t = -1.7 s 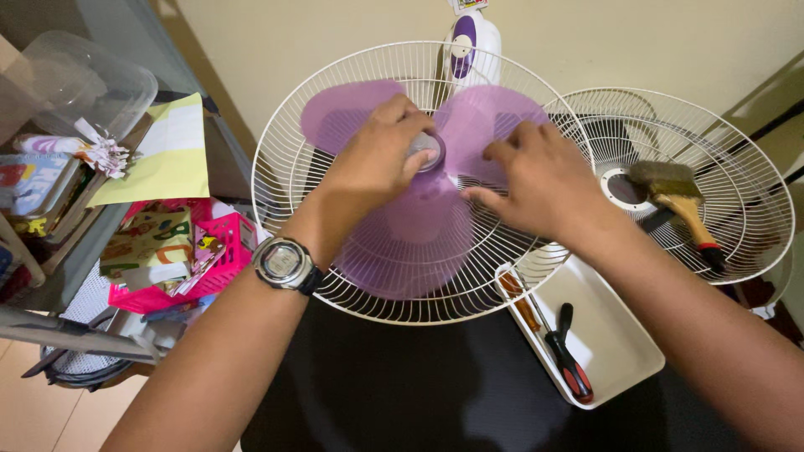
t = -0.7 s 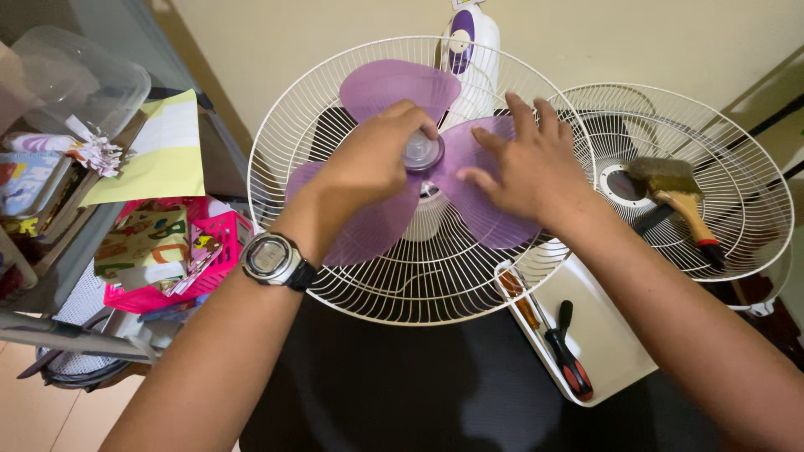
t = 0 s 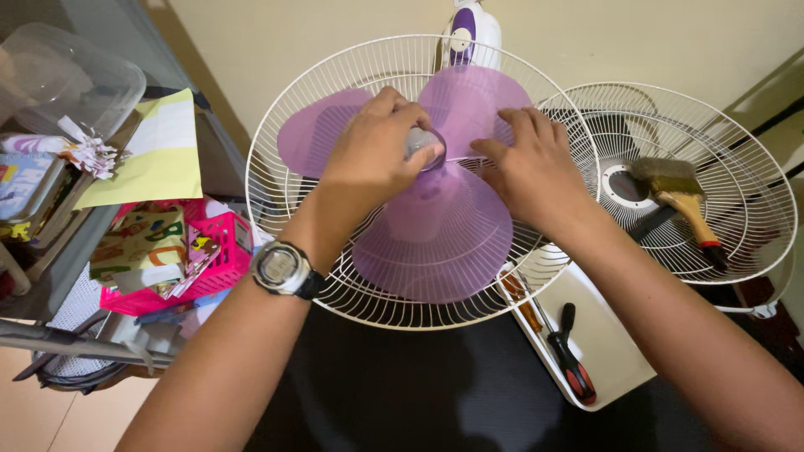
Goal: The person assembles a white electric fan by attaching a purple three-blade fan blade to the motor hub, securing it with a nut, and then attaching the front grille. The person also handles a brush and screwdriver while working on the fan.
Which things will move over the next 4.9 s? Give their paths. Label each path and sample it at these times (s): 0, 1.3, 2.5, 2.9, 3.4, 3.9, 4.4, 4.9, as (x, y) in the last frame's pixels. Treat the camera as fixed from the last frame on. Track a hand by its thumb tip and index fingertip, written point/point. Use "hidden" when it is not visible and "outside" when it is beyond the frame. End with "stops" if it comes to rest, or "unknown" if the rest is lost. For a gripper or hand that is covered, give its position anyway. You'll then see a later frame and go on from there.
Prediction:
left hand: (428, 152)/(422, 130) (413, 167)/(442, 139) (423, 156)/(446, 139) (421, 180)/(452, 132) (417, 173)/(453, 143) (419, 166)/(451, 133) (412, 173)/(439, 139) (415, 157)/(428, 132)

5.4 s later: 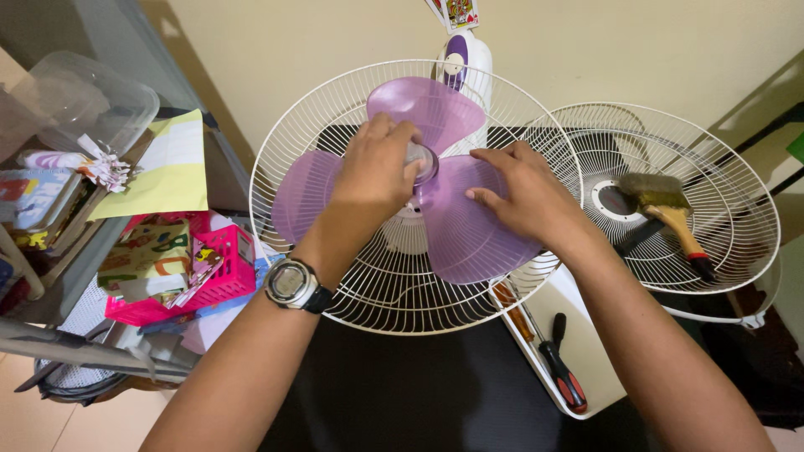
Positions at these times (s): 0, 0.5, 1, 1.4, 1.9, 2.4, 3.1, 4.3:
purple three-blade fan propeller: (425, 183) (426, 185) (424, 183) (423, 183) (430, 184) (420, 181) (430, 185) (410, 173)
translucent white blade nut: (418, 159) (420, 159) (418, 162) (417, 165) (421, 160) (413, 161) (426, 155) (695, 228)
left hand: (417, 168)/(415, 139) (423, 172)/(416, 142) (401, 168)/(433, 135) (399, 175)/(435, 150) (438, 169)/(423, 132) (390, 150)/(410, 129) (430, 161)/(425, 133) (654, 263)/(661, 242)
right hand: (470, 198)/(474, 153) (472, 198)/(475, 153) (472, 200)/(474, 155) (473, 200)/(474, 156) (474, 201)/(475, 156) (474, 199)/(476, 157) (478, 200)/(481, 157) (719, 232)/(727, 230)

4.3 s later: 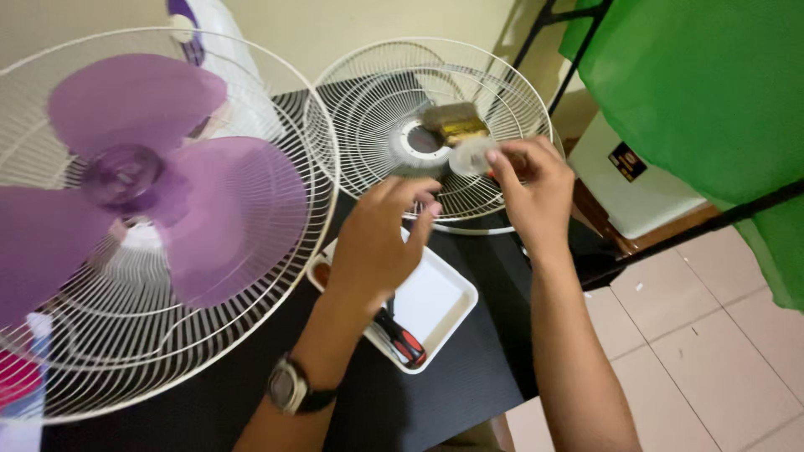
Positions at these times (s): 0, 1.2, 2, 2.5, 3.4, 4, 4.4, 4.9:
purple three-blade fan propeller: (128, 183) (128, 183) (128, 183) (128, 183) (128, 183) (128, 183) (128, 183) (145, 174)
translucent white blade nut: (472, 156) (417, 166) (419, 170) (419, 170) (419, 170) (419, 170) hidden hidden
wide wooden paintbrush: (460, 127) (461, 130) (458, 118) (417, 178) (380, 250) (366, 265) stops
slim black brush: hidden (452, 164) (455, 166) (436, 230) (421, 279) (404, 292) stops
left hand: (435, 207)/(435, 183) (447, 193)/(434, 187) (449, 197)/(438, 181) (392, 264)/(389, 243) (346, 282)/(336, 255) (393, 289)/(393, 260) (332, 290)/(327, 265) (106, 215)/(83, 177)
right hand: (491, 153)/(497, 149) (475, 161)/(478, 136) (478, 155)/(477, 134) (437, 221)/(436, 189) (403, 277)/(414, 248) (420, 232)/(417, 216) (382, 202)/(373, 187) (237, 191)/(219, 156)

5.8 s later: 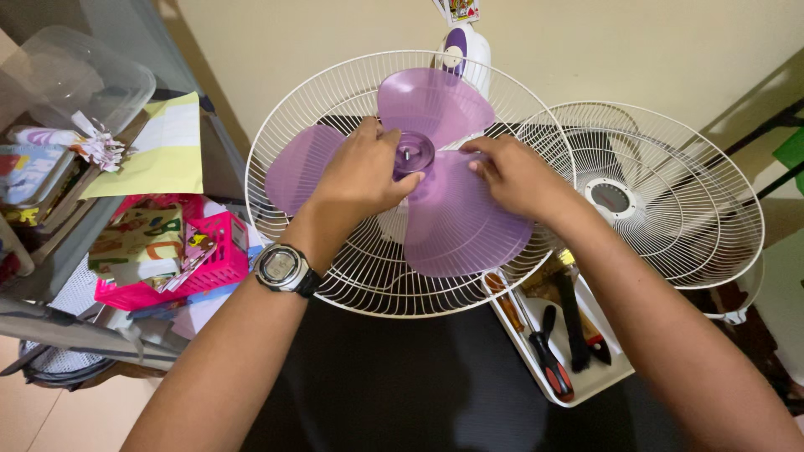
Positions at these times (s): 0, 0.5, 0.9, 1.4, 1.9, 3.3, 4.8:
purple three-blade fan propeller: (415, 158) (413, 148) (436, 126) (642, 134) (734, 174) (622, 197) (616, 194)
left hand: (417, 181)/(393, 138) (417, 171)/(413, 141) (445, 153)/(435, 101) (627, 194)/(655, 132) (709, 238)/(721, 203) (650, 214)/(651, 203) (624, 298)/(635, 267)
right hand: (473, 166)/(464, 150) (474, 160)/(464, 141) (513, 142)/(501, 123) (751, 181)/(737, 164) outside (679, 232)/(682, 215) (651, 279)/(651, 269)

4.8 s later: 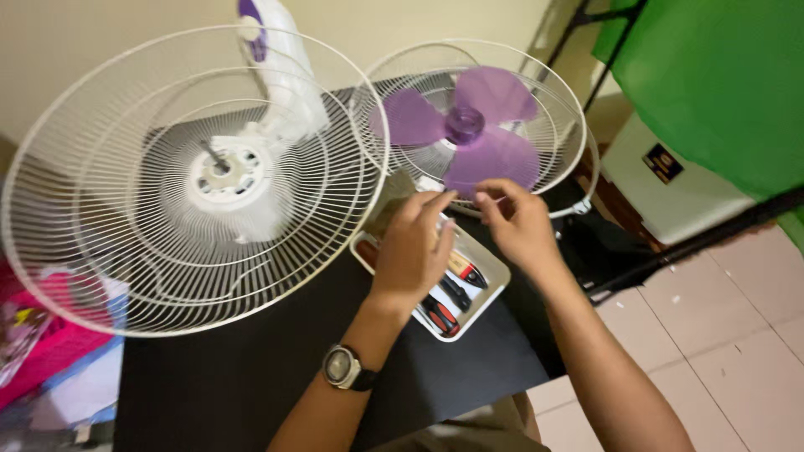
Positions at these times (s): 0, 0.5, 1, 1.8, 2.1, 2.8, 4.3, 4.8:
white wire rear fan grille: (222, 175) (222, 175) (222, 175) (211, 177) (200, 171) (175, 148) (459, 101) (465, 113)
left hand: (451, 223)/(451, 192) (317, 219)/(303, 177) (108, 250)/(92, 229) (46, 273)/(11, 253) (32, 272)/outside outside (363, 135)/(368, 112) (393, 139)/(397, 121)
right hand: (479, 197)/(479, 188) (395, 179)/(393, 157) (353, 165)/(371, 117) (358, 162)/(354, 113) (357, 164)/(344, 116) (349, 138)/(336, 89) (598, 154)/(616, 110) (578, 152)/(589, 116)

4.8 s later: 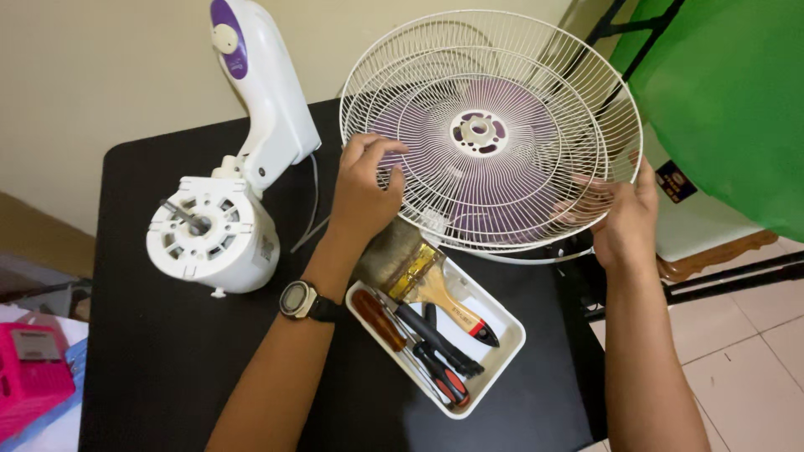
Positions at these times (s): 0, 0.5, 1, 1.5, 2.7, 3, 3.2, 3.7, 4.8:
white plastic tool tray: (436, 329) (436, 329) (436, 329) (426, 326) (394, 314) (378, 324) (370, 324) (380, 300) (445, 184)
white wire rear fan grille: (479, 132) (481, 138) (472, 147) stops
left hand: (396, 170)/(401, 150) (395, 174)/(401, 155) (380, 206)/(379, 181) (344, 290)/(343, 254) (326, 297)/(313, 285) (315, 327)/(287, 295) (304, 325)/(270, 291) (304, 288)/(271, 253) (406, 177)/(379, 143)
right hand: (612, 184)/(626, 141) (608, 175)/(608, 153) (560, 202)/(574, 183) (414, 301)/(424, 268) (394, 318)/(403, 263) (384, 331)/(387, 271) (377, 330)/(384, 271) (388, 295)/(399, 227) (458, 161)/(467, 121)

